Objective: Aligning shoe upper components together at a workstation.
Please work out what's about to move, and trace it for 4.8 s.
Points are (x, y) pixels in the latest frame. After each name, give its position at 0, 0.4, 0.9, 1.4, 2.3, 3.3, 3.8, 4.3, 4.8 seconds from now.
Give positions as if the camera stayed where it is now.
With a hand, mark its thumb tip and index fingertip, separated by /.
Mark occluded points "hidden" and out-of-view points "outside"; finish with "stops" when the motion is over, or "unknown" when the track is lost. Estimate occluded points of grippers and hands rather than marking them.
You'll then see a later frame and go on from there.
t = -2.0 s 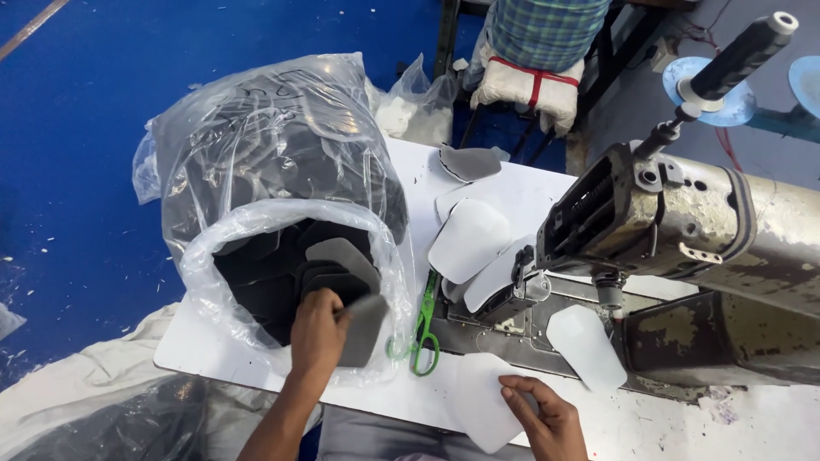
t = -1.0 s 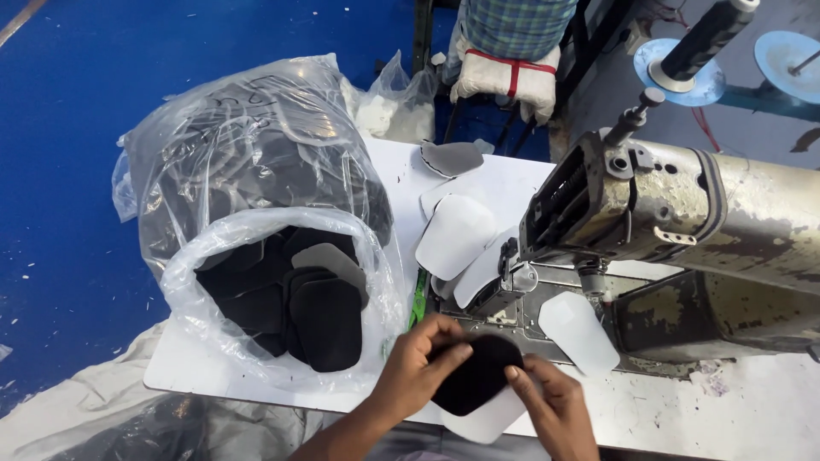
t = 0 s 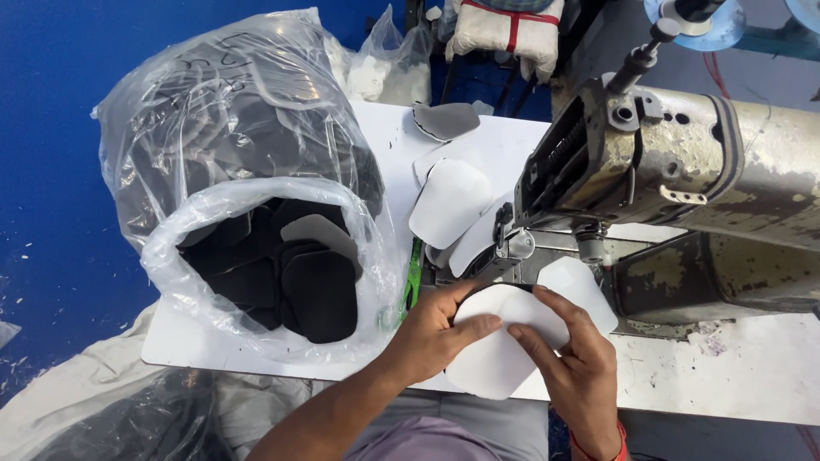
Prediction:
white shoe tongue piece: (502, 339) (498, 341) (494, 346) (450, 277) (453, 224) (455, 212) (443, 230) stops
left hand: (496, 321)/(507, 292) (491, 320)/(499, 287) (468, 344)/(485, 277) (462, 308)/(456, 266) (453, 248)/(467, 209) (456, 227)/(470, 199) (447, 254)/(457, 234) (461, 260)/(457, 233) (425, 244)/(419, 220)
right hand: (516, 332)/(535, 291) (535, 322)/(548, 286) (529, 326)/(530, 309) (484, 299)/(503, 260) (642, 287)/(649, 270) (466, 251)/(455, 268) (486, 256)/(475, 272) (491, 261)/(478, 274) (483, 254)/(474, 264)

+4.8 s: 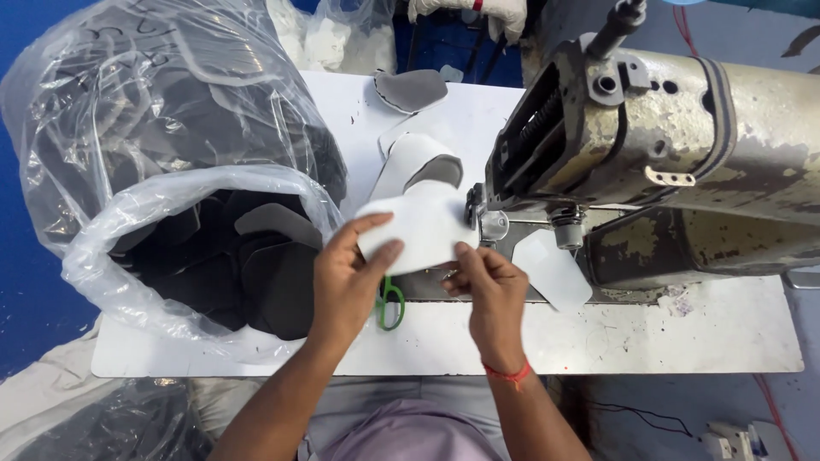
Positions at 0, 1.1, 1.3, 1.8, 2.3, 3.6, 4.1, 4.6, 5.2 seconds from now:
white shoe tongue piece: (416, 229) (437, 235) (442, 190) (451, 192) stops
white shoe tongue piece: (551, 268) (551, 268) (551, 268) (554, 300) (561, 296) (478, 353) (469, 346) (457, 346) (432, 258)
black foam-backed fabric piece: (279, 288) (279, 288) (279, 288) (291, 297) (279, 286) (490, 290) hidden hidden hidden
left hand: (396, 242)/(389, 214) (431, 281)/(440, 248) (424, 236)/(439, 206) (296, 280)/(278, 257) (289, 313)/(279, 302) (457, 326)/(468, 302) (451, 318)/(458, 294) (435, 342)/(441, 250) (441, 297)/(437, 259)
right hand: (462, 248)/(452, 258) (758, 309)/(780, 283) (645, 281)/(646, 261) (537, 286)/(562, 262) (587, 273)/(598, 255) (495, 329)/(525, 292) (508, 317)/(525, 281) (486, 321)/(487, 307) (472, 285)/(489, 254)

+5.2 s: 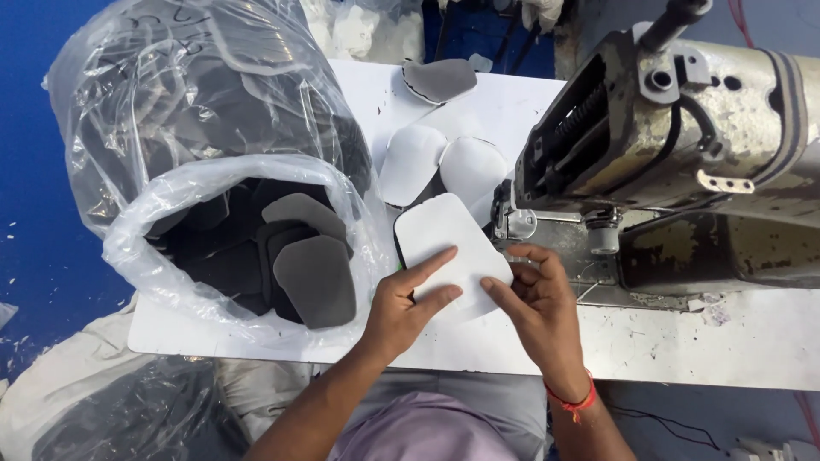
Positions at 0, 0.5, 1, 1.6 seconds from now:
white shoe tongue piece: (451, 255) (461, 219) (460, 203) (462, 200)
left hand: (460, 294)/(457, 254) (460, 250)/(465, 209) (449, 232)/(470, 192) (453, 217)/(477, 190)
right hand: (492, 282)/(511, 250) (514, 250)/(512, 232) (807, 328)/outside (499, 258)/(475, 276)

